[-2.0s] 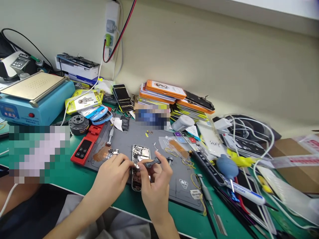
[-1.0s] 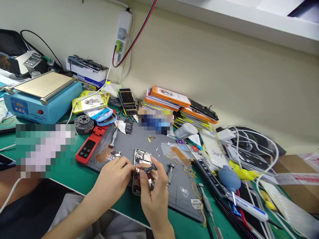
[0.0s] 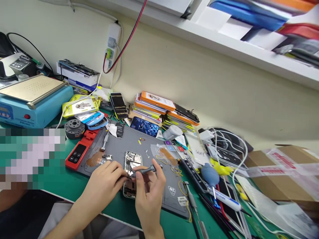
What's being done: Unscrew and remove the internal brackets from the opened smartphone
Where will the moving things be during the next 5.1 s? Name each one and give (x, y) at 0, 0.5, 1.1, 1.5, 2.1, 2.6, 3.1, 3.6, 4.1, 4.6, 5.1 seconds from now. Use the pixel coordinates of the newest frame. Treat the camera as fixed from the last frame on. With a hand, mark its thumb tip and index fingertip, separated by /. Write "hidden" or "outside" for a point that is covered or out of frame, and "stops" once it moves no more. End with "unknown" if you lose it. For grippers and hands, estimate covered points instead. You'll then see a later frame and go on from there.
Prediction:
dark grey precision screwdriver: (146, 171) (146, 171) (140, 174) (141, 172) (144, 173) (148, 172) (147, 172) (146, 174) (146, 176) (146, 177) (149, 178)
left hand: (123, 175)/(125, 177) (119, 172)/(121, 177) (120, 171)/(121, 177) (123, 174)/(123, 177) (127, 174)/(124, 177) (127, 173)/(125, 175) (128, 173)/(125, 178) (124, 177)/(124, 180) (126, 179)/(125, 180) (126, 181)/(123, 181) (115, 162)/(116, 164)
right hand: (140, 173)/(150, 160) (141, 173)/(151, 161) (142, 179)/(145, 162) (142, 177)/(149, 162) (142, 178)/(152, 166) (146, 177)/(156, 163) (154, 170)/(155, 158) (151, 171)/(155, 158) (149, 174)/(155, 160) (146, 174)/(153, 159) (148, 177)/(157, 162)

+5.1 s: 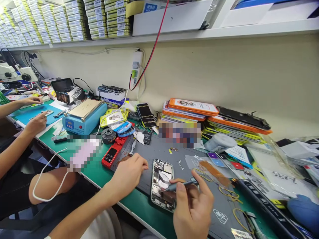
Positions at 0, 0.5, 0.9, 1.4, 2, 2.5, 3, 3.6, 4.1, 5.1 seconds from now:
left hand: (143, 165)/(144, 168) (140, 150)/(139, 153) (139, 147)/(139, 151) (138, 147)/(139, 150) (136, 146)/(139, 149) (139, 151)/(140, 153) (137, 148)/(138, 150) (141, 154)/(140, 154) (135, 146)/(136, 148) (138, 152)/(140, 153)
right hand: (177, 182)/(191, 171) (181, 183)/(191, 172) (181, 182)/(192, 172) (182, 183)/(192, 172) (181, 182)/(192, 172) (185, 182)/(198, 174) stops

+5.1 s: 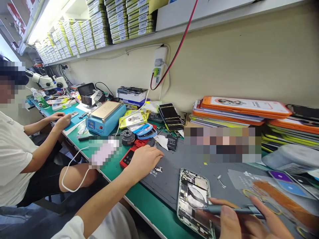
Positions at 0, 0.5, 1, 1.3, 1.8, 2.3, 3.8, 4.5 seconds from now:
dark grey precision screwdriver: hidden hidden (219, 206) (223, 207) (227, 208) (227, 207) (231, 209) (231, 209)
left hand: (161, 156)/(163, 158) (152, 156)/(160, 154) (147, 159)/(150, 155) (153, 155)/(156, 157) (153, 152)/(156, 154) (151, 154)/(162, 153) (153, 145)/(155, 149) (156, 151)/(160, 155)

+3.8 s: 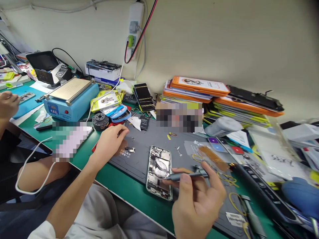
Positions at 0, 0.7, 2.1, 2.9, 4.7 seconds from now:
left hand: (124, 129)/(126, 133) (128, 135)/(132, 138) (121, 127)/(121, 130) (119, 129)/(121, 131) (78, 191)/(73, 204)

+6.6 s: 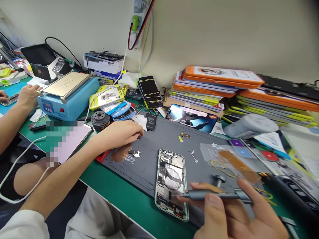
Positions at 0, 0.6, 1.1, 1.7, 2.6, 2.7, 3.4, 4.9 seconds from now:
left hand: (137, 134)/(140, 137) (137, 137)/(140, 139) (138, 136)/(141, 139) (136, 138)/(140, 143) (132, 130)/(137, 134) (131, 130)/(137, 134) (136, 128)/(139, 130) (134, 132)/(136, 136)
right hand: (206, 188)/(235, 179) (205, 189)/(234, 179) (202, 187)/(232, 178) (204, 189)/(229, 179) (206, 189)/(230, 178) (206, 190)/(231, 178) (213, 191)/(235, 180) (211, 190)/(232, 179)

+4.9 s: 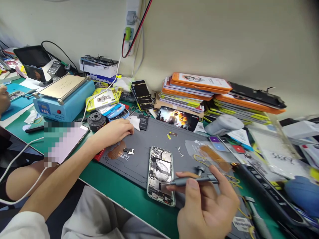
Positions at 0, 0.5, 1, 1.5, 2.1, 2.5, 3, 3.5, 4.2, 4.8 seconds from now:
dark grey precision screwdriver: (188, 181) (181, 182) (172, 181) (171, 177) (163, 181) (162, 184) (166, 183) (179, 186) (176, 186) (174, 188)
left hand: (129, 132)/(131, 135) (128, 131)/(131, 134) (133, 130)/(133, 133) (132, 124)/(133, 125) (131, 116)/(134, 117) (141, 163)/(144, 164) (145, 177)/(151, 177) (146, 181)/(145, 186) (143, 171)/(132, 183) (143, 171)/(132, 183)
right hand: (191, 176)/(208, 167) (172, 179)/(191, 173) (164, 180)/(181, 168) (163, 179)/(175, 164) (158, 181)/(165, 170) (159, 186)/(164, 171) (167, 187)/(173, 167) (171, 185)/(195, 173) (170, 187)/(188, 175) (164, 187)/(181, 176)

